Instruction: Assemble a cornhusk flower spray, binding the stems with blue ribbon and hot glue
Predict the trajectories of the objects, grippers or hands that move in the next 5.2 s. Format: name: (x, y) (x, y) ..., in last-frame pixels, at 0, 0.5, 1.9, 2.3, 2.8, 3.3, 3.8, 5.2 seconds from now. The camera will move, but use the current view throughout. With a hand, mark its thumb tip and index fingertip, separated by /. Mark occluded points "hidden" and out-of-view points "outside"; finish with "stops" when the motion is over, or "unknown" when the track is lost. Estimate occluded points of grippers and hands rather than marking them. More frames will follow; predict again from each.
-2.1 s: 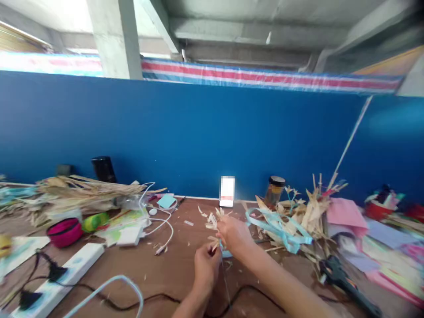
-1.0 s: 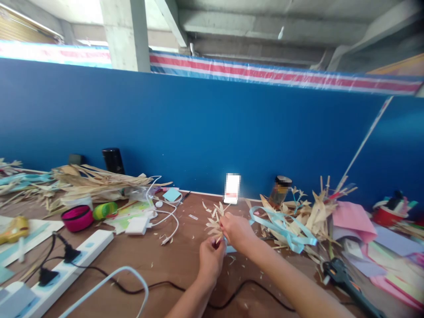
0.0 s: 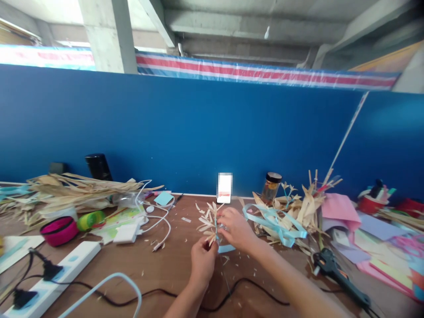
cornhusk flower spray with blue-wrapped stem: (211, 224) (210, 224) (218, 224) (221, 225) (220, 226) (220, 226) (220, 228) (215, 226)
small cornhusk flower sprig: hidden hidden (237, 240) (237, 240) (237, 240) (237, 240) (237, 240) (230, 232)
left hand: (218, 240)/(218, 245) (216, 238)/(217, 235) (224, 240)/(221, 244) (227, 242)/(222, 248) (227, 243)/(223, 249) (226, 242)/(223, 249) (226, 244)/(224, 247) (222, 239)/(221, 241)
right hand: (219, 230)/(218, 227) (216, 231)/(216, 230) (231, 217)/(223, 215) (228, 228)/(224, 224) (224, 226)/(224, 225) (228, 217)/(225, 219) (226, 223)/(226, 225) (233, 241)/(233, 240)

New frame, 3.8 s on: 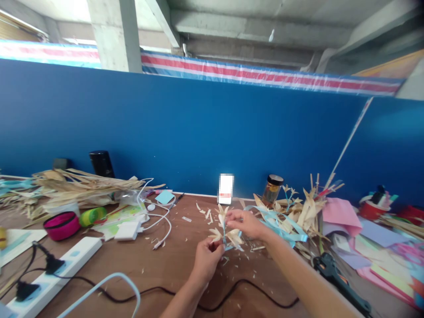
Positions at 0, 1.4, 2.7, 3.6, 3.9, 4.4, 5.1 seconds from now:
cornhusk flower spray with blue-wrapped stem: (221, 228) (216, 227) (217, 228) (217, 226) (218, 227) (213, 224) (219, 225)
small cornhusk flower sprig: (237, 241) (231, 232) (232, 232) (232, 232) (232, 232) (237, 234) (232, 232)
left hand: (227, 244)/(224, 247) (222, 240)/(222, 241) (223, 240)/(221, 239) (224, 242)/(223, 240) (226, 243)/(224, 243) (220, 238)/(218, 239) (227, 243)/(224, 245)
right hand: (228, 224)/(227, 225) (233, 242)/(234, 241) (231, 237)/(232, 237) (226, 243)/(227, 245) (226, 242)/(226, 244) (228, 242)/(230, 242) (230, 240)/(225, 237)

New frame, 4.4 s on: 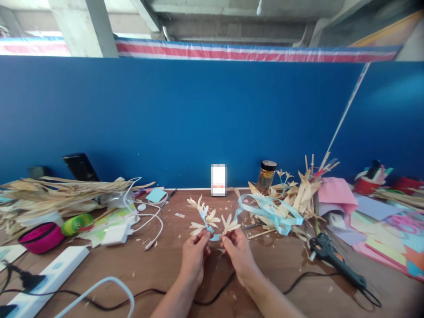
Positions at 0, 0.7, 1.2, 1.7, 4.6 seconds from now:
cornhusk flower spray with blue-wrapped stem: (204, 219) (211, 220) (216, 221) (216, 219) hidden
left hand: (212, 233)/(210, 233) (218, 237)/(216, 238) (222, 241)/(222, 241) (226, 243)/(225, 241) unknown

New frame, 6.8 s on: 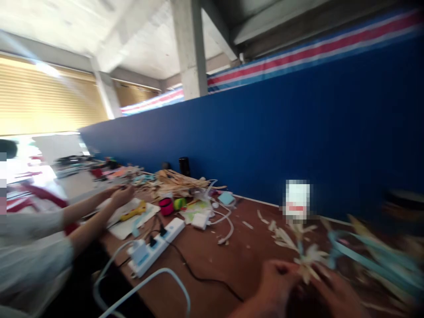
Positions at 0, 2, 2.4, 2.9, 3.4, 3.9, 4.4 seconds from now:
cornhusk flower spray with blue-wrapped stem: (295, 246) hidden (277, 236) (282, 237) stops
small cornhusk flower sprig: hidden (325, 267) (322, 269) (310, 255) (306, 255) (310, 258) (318, 266)
light blue ribbon: (371, 258) outside stops

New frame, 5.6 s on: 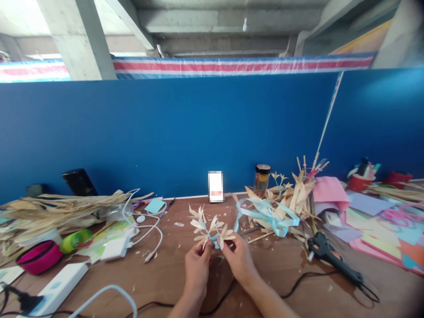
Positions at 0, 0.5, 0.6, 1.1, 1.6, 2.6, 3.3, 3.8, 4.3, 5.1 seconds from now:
small cornhusk flower sprig: (225, 237) (220, 244) (220, 244) (223, 238) (230, 231) (223, 217) (223, 218) (222, 218) (223, 219) (227, 216)
right hand: (222, 239)/(218, 239) (218, 244)/(214, 243) (218, 244)/(213, 243) (218, 241)/(214, 238) (222, 234)/(221, 233) (218, 224)/(217, 223) (218, 224)/(217, 223) (218, 225)/(218, 223) (219, 225)/(218, 223) (221, 222)/(220, 221)

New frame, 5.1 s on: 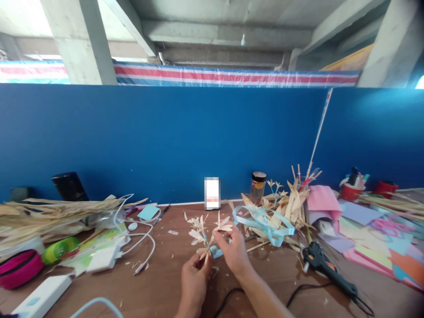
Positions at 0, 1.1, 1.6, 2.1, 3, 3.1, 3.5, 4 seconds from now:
small cornhusk flower sprig: (223, 225) (213, 220) (207, 223) (205, 222) (206, 222) (206, 222) (206, 222) (212, 226)
right hand: (217, 230)/(216, 230) (210, 227)/(210, 229) (207, 231)/(208, 233) (207, 231)/(209, 233) (206, 230)/(208, 233) (207, 230)/(208, 233) (208, 231)/(210, 235) (210, 232)/(211, 234)

